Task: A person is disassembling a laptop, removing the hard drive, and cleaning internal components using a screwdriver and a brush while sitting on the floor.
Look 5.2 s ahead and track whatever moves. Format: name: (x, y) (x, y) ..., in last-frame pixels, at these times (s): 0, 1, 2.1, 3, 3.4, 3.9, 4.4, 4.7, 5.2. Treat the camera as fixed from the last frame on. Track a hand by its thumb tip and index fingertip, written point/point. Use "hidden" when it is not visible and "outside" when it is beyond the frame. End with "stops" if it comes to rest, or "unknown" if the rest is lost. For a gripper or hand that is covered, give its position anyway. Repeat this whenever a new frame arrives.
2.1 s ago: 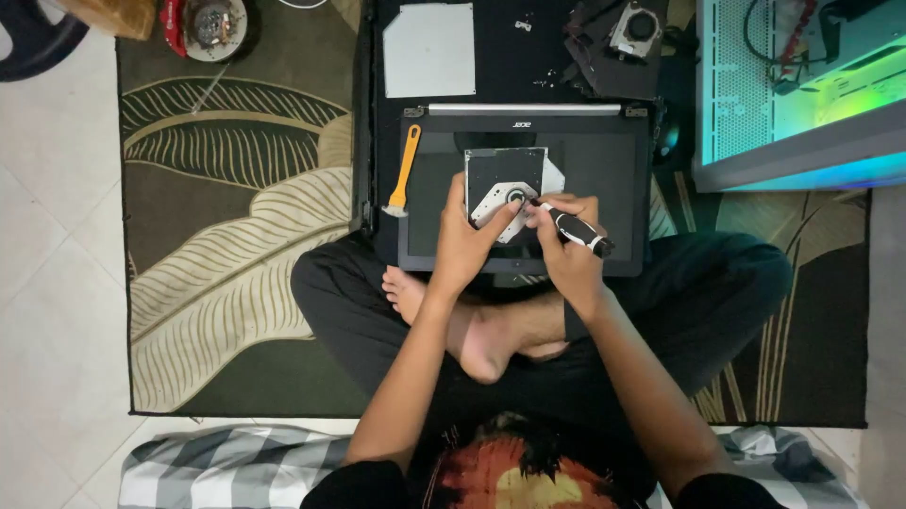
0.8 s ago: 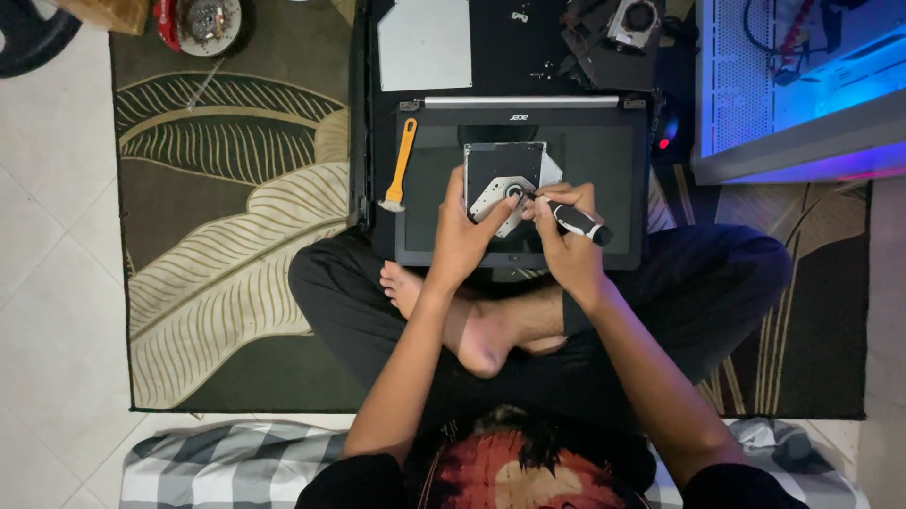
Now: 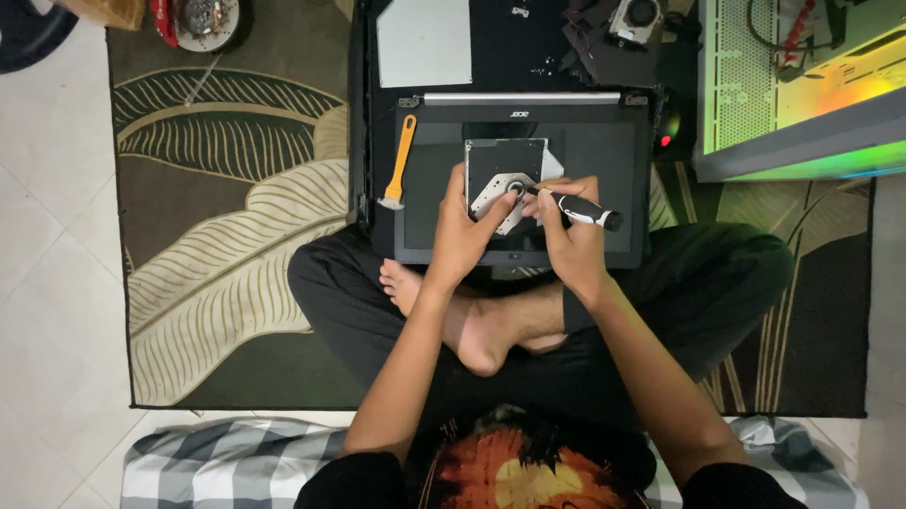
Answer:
laptop optical drive: (507, 182) (508, 181) (507, 180) (458, 211) (409, 316) (406, 315) (468, 167) (474, 156) (459, 183)
black and white screwdriver: (580, 209) (588, 203) (597, 196) (553, 171) (550, 179) stops
small orange brush: (401, 161) (401, 161) (401, 161) (401, 161) (402, 163) (480, 137) (637, 214) (556, 172) (476, 155)
left hand: (516, 197)/(491, 166) (518, 196)/(492, 164) (516, 199)/(490, 164) (407, 192)/(412, 177) (348, 311)/(399, 283) (335, 301)/(386, 269) (397, 124)/(455, 105) (404, 120)/(456, 115) (415, 113)/(481, 122)
right hand: (544, 193)/(549, 195) (554, 187)/(560, 189) (571, 184)/(577, 189) (544, 175)/(575, 139) (422, 182)/(395, 159) (495, 167)/(482, 144) (622, 213)/(603, 228) (532, 172)/(532, 170) (464, 159)/(456, 157)

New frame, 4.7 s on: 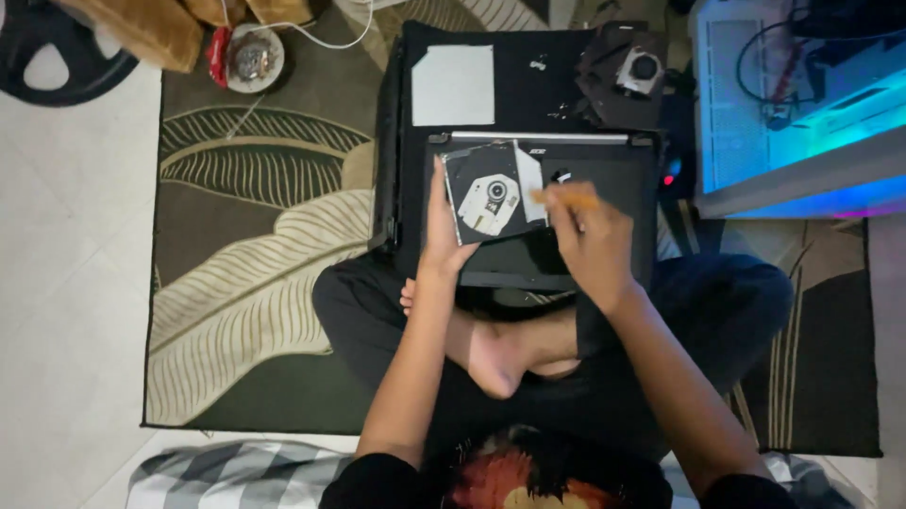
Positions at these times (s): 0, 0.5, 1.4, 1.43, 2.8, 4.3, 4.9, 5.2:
laptop optical drive: (493, 189) (479, 211) (477, 204) (476, 204) (482, 188) (476, 184) (479, 194) (456, 249)
small orange brush: (569, 199) (497, 186) (485, 171) (481, 175) (554, 217) (468, 193) (591, 197) (532, 195)
left hand: (433, 155)/(478, 154) (445, 148)/(500, 160) (440, 161)/(488, 171) (438, 157)/(488, 168) (417, 160)/(465, 146) (439, 162)/(475, 163) (402, 176)/(465, 160) (436, 230)/(447, 239)
right hand: (548, 199)/(548, 197) (486, 189)/(479, 187) (474, 170)/(473, 170) (470, 174)/(469, 173) (547, 210)/(533, 217) (458, 198)/(465, 199) (588, 191)/(594, 179) (526, 196)/(536, 143)

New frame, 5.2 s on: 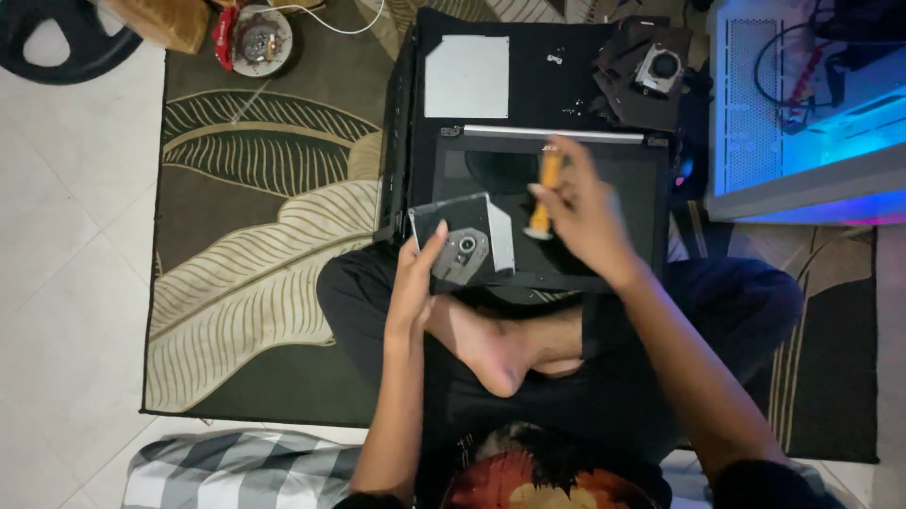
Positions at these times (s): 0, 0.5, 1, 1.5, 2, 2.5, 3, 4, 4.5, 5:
laptop optical drive: (463, 243) (464, 255) (469, 258) (475, 255) (537, 205) (536, 193) (525, 187) (520, 179) (526, 197) (522, 198)
black and white screwdriver: (583, 197) (583, 197) (602, 224) (613, 230) (614, 227) (615, 230) (618, 231) (612, 237) stops
small orange brush: (546, 191) (458, 177) stops
left hand: (444, 224)/(454, 232) (448, 237)/(455, 246) (453, 242)/(460, 237) (453, 238)/(462, 227) (517, 189)/(514, 169) (535, 207)/(514, 167) (537, 214)/(499, 166) (513, 194)/(502, 168) (510, 194)/(509, 176) (504, 194)/(504, 175)
right hand: (540, 191)/(552, 136) (461, 162)/(461, 119) (638, 178)/(631, 175) (595, 238)/(604, 219) (598, 228)/(604, 216) (597, 227)/(601, 214) (598, 231)/(608, 201) (576, 51)/(575, 47) (588, 72)/(557, 75) (580, 89)/(565, 81)

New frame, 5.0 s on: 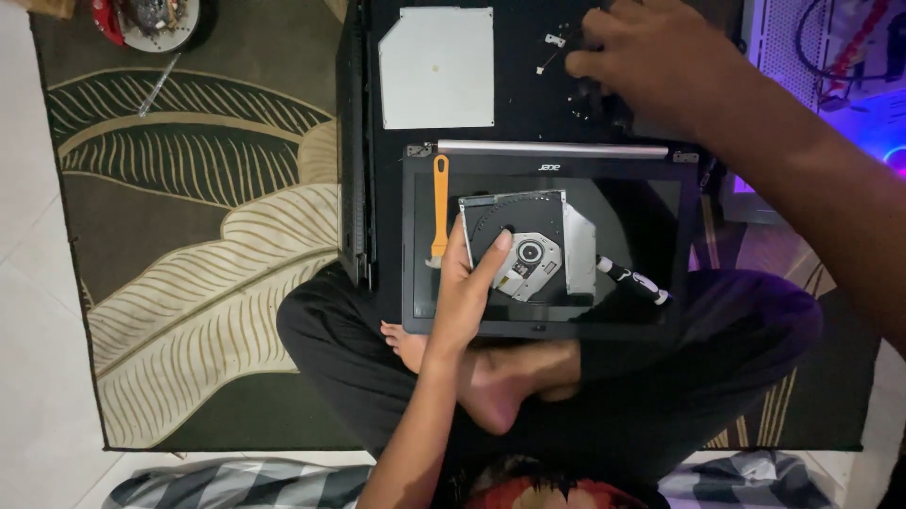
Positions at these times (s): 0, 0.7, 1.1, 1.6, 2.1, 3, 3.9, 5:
laptop optical drive: (527, 246) (521, 247) (519, 249) (518, 248) (523, 244) (523, 241) (516, 220) (516, 220)
action camera on dark strap mount: hidden hidden (664, 72) (672, 76) hidden hidden (690, 66) (690, 66)
left hand: (504, 241)/(502, 208) (499, 244)/(497, 211) (498, 246)/(496, 214) (499, 245)/(498, 214) (501, 241)/(501, 209) (508, 240)/(480, 179) (526, 244)/(529, 230) (503, 224)/(508, 213)
right hand: (603, 78)/(584, 65) (662, 61)/(600, 53) (718, 111)/(658, 94) (701, 126)/(650, 111) (603, 19)/(593, 8) (626, 42)/(626, 39) (549, 251)/(548, 257) (600, 273)/(597, 255)

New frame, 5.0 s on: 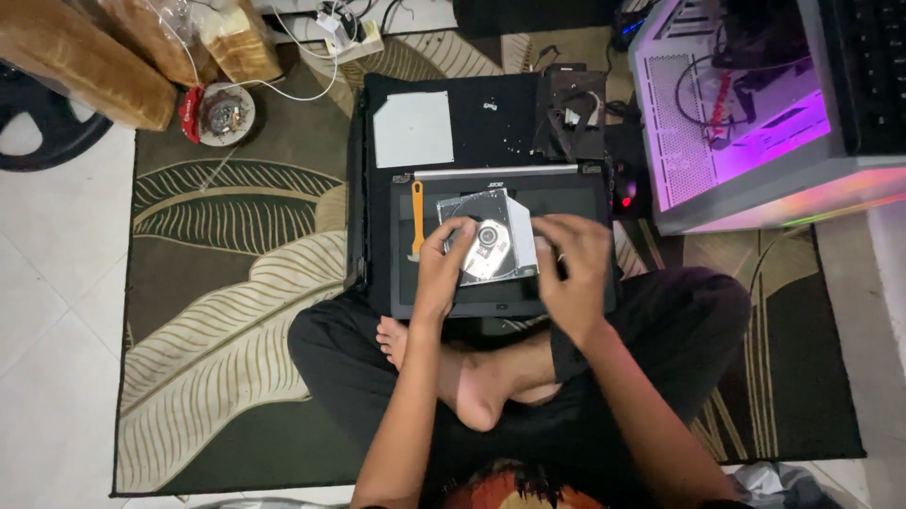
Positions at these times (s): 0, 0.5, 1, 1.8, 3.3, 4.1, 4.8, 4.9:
black and white screwdriver: hidden (603, 261) (535, 250) (531, 247) (539, 250) (527, 255) (570, 244) (576, 237)
left hand: (472, 228)/(478, 225) (465, 225)/(472, 223) (471, 225)/(478, 226) (474, 225)/(481, 222) (474, 224)/(479, 220) (472, 225)/(480, 222) (491, 240)/(464, 205) (493, 252)/(440, 200)
right hand: (538, 240)/(529, 220) (582, 257)/(603, 250) (523, 251)/(539, 242) (522, 244)/(535, 235) (522, 243)/(540, 243) (510, 255)/(531, 247) (565, 242)/(576, 236) (584, 234)/(585, 231)

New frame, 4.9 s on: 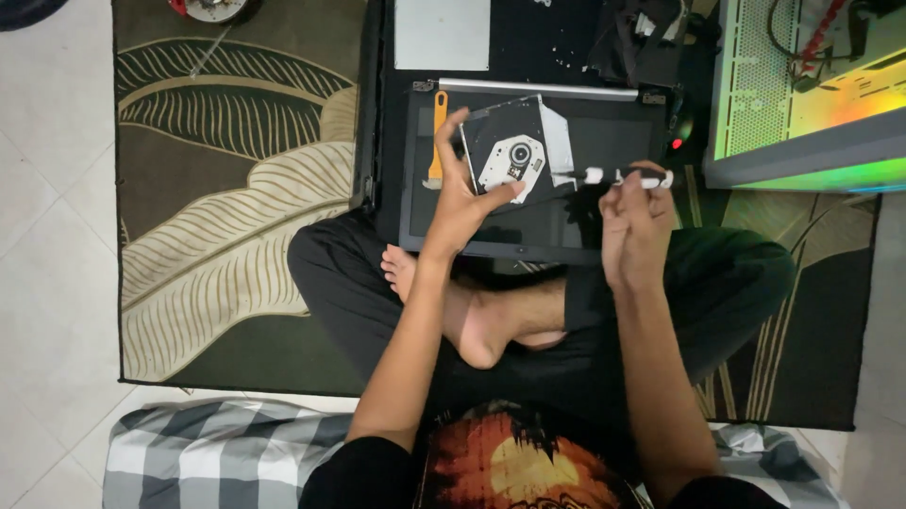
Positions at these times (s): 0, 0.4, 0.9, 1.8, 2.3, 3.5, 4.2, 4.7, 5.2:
black and white screwdriver: (623, 178) (611, 170) (603, 168) (612, 164) (611, 169) (565, 163) (584, 166) (588, 170) (614, 172)
left hand: (519, 186)/(462, 113) (518, 186)/(452, 102) (513, 183)/(484, 107) (510, 187)/(483, 90) (515, 192)/(483, 97) (518, 198)/(480, 112) (516, 201)/(477, 112) (515, 196)/(477, 110) (511, 191)/(472, 106)
right hand: (635, 176)/(636, 171) (639, 165)/(622, 160) (620, 168)/(613, 159) (632, 163)/(619, 153) (608, 169)/(620, 158) (541, 175)/(566, 148) (554, 170)/(623, 143) (561, 162)/(632, 152) (604, 167)/(666, 158)

